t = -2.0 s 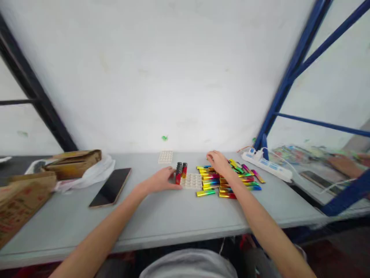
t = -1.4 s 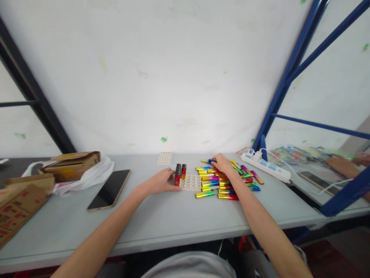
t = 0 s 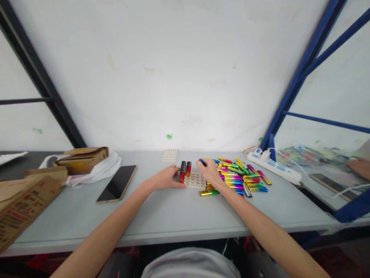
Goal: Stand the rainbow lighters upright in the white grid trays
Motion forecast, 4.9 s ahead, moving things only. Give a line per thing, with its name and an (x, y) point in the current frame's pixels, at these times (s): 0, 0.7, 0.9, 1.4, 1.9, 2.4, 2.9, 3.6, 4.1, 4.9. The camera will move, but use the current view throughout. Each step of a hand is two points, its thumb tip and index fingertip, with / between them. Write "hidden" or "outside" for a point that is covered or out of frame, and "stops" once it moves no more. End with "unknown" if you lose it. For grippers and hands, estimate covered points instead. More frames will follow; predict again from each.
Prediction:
blue and gold lighter: (203, 164) (195, 170) (191, 173) (188, 173) (188, 173) (188, 173) (188, 173) (188, 173) (188, 173) hidden
blue and gold lighter: (212, 161) (212, 161) (212, 161) (212, 161) (211, 160) (204, 158) (203, 161) (202, 164) (200, 162) (188, 176)
right hand: (197, 161)/(203, 169) (191, 168)/(196, 175) (188, 173)/(191, 177) (192, 172)/(198, 175) (213, 161)/(213, 159) (204, 152)/(203, 157) unknown

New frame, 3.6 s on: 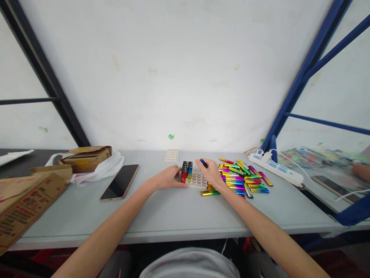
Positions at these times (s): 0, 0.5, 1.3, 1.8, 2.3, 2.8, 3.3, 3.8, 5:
blue and gold lighter: (204, 164) (202, 162) (190, 175) (189, 175) (189, 175) (189, 175) (189, 175) (189, 175) hidden
red and gold lighter: hidden hidden hidden hidden (220, 155) (206, 158) (205, 162) (204, 165) (191, 177)
right hand: (197, 160)/(204, 169) (196, 161)/(197, 164) (189, 174)/(191, 176) (215, 156)/(213, 157) (220, 156)/(218, 156) (204, 154)/(204, 162) (198, 160)/(204, 169) (196, 161)/(204, 170) (188, 179)/(192, 182)

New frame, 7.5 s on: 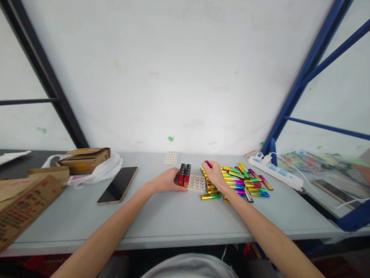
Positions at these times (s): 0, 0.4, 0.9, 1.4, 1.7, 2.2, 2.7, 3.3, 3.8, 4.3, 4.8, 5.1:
magenta and gold lighter: (208, 164) (207, 165) (198, 169) (195, 171) stops
blue and gold lighter: hidden hidden hidden hidden hidden (208, 168) (209, 161) (206, 159) (206, 166) (206, 165) (202, 165) (194, 176)
right hand: (202, 162)/(207, 170) (201, 162)/(206, 171) (195, 165)/(198, 171) (192, 172)/(195, 174) (194, 171)/(195, 173) (206, 172)/(205, 170) (208, 160)/(206, 162) (204, 157)/(202, 163) (204, 159)/(207, 170) (205, 157)/(206, 169) (199, 161)/(198, 163) (193, 171)/(196, 173)

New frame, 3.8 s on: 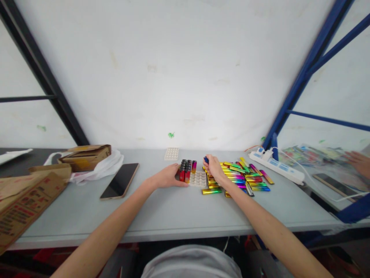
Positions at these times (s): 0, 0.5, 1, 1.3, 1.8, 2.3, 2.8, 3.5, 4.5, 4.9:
blue and gold lighter: (206, 161) (207, 161) (203, 160) (195, 171) stops
silver and gold lighter: hidden hidden hidden hidden hidden (209, 166) (209, 156) (207, 158) (209, 158) (199, 170)
right hand: (205, 154)/(208, 166) (206, 153)/(207, 165) (199, 157)/(199, 159) (194, 166)/(197, 169) (195, 167)/(200, 171) (213, 167)/(212, 166) (212, 150)/(211, 155) (202, 155)/(206, 164) (203, 156)/(204, 162) (197, 165)/(204, 172)

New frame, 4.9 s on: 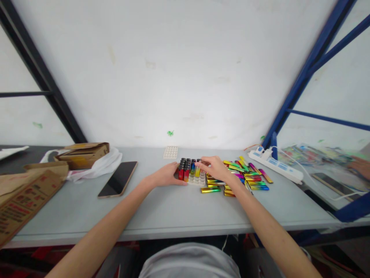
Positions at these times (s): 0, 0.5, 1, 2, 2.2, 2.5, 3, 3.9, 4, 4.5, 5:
magenta and gold lighter: hidden hidden hidden (212, 154) (214, 155) (209, 157) (205, 161) (198, 172) (194, 172) stops
right hand: (196, 164)/(204, 171) (192, 172)/(198, 174) (216, 171)/(216, 171) (210, 151)/(211, 154) (211, 148)/(210, 155) (202, 154)/(204, 162) (197, 159)/(204, 167) (195, 167)/(199, 173) (194, 169)/(198, 174) (196, 168)/(203, 174) (226, 161)/(223, 163)

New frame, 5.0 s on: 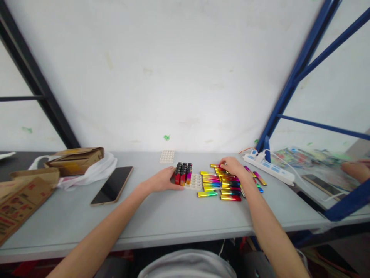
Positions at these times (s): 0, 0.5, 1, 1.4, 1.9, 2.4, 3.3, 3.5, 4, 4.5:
green and gold lighter: hidden (210, 159) (203, 162) (203, 162) (204, 162) (203, 165) (198, 166) (194, 173) (189, 179) (188, 179)
right hand: (221, 164)/(219, 166) (210, 158)/(206, 160) (200, 161)/(202, 164) (198, 160)/(203, 167) (197, 159)/(204, 167) (196, 163)/(202, 171) (195, 161)/(199, 168) (191, 169)/(195, 174) (187, 181)/(185, 173) (215, 161)/(212, 159)

